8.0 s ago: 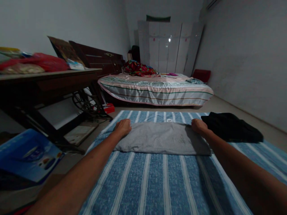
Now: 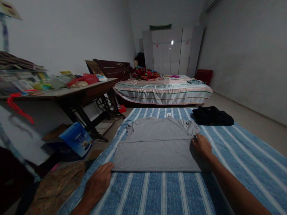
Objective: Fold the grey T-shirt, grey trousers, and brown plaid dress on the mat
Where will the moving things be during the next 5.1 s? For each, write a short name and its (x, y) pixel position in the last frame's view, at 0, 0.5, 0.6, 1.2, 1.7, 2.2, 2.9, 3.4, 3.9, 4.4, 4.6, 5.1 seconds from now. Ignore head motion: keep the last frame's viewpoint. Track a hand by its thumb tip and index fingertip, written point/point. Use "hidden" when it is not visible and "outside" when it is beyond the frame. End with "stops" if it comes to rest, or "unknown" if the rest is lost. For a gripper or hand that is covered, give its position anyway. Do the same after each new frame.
grey T-shirt: (159, 142) (160, 143) (161, 143) (162, 144) (161, 144) (166, 163) (187, 175) (188, 176) (187, 177) (189, 178) stops
left hand: (108, 172)/(113, 167) (106, 173)/(114, 166) (108, 166)/(115, 161) (127, 145)/(126, 144) (116, 150)/(115, 149) outside outside outside outside outside outside outside
right hand: (193, 140)/(195, 137) (196, 140)/(197, 139) (197, 141)/(197, 141) (202, 150)/(202, 145) (215, 155)/(212, 150) outside/(243, 212) outside outside outside outside outside outside

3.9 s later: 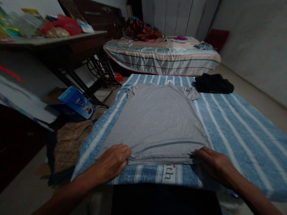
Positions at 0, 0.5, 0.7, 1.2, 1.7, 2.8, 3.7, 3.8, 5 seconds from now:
left hand: (123, 161)/(126, 163) (123, 165)/(132, 165) (127, 164)/(132, 164) (129, 162)/(144, 156) (133, 161)/(139, 160) (132, 164)/(140, 164) (131, 167)/(138, 168) (132, 165)/(139, 167) (138, 163)/(145, 164)
right hand: (206, 162)/(194, 155) (192, 157)/(185, 149) (188, 154)/(185, 149) (185, 154)/(185, 155) (187, 156)/(188, 161) (187, 167)/(186, 171) (192, 166)/(187, 171) stops

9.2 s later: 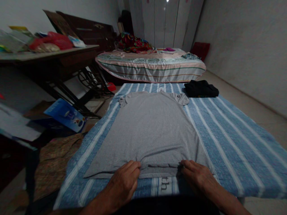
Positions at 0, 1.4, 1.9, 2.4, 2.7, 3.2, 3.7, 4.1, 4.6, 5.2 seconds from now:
left hand: (133, 177)/(141, 179) (139, 181)/(147, 184) (145, 180)/(147, 185) (144, 175)/(144, 183) (146, 173)/(146, 181) (143, 184)/(142, 193) (123, 176)/(124, 182) (124, 170)/(122, 174) (129, 171)/(130, 155) (131, 166)/(131, 148)
right hand: (187, 173)/(183, 177) (178, 178)/(172, 177) (179, 185)/(171, 182) (175, 173)/(172, 173) (178, 175)/(173, 174) (179, 185)/(174, 183) (194, 178)/(190, 178) (195, 176)/(191, 176) (201, 169)/(198, 166) (205, 168)/(202, 165)

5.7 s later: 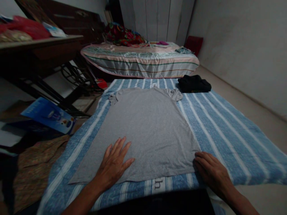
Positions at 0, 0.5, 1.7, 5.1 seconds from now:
left hand: (131, 159)/(130, 145) (132, 159)/(130, 144) (131, 160)/(130, 145) (149, 161)/(148, 145)

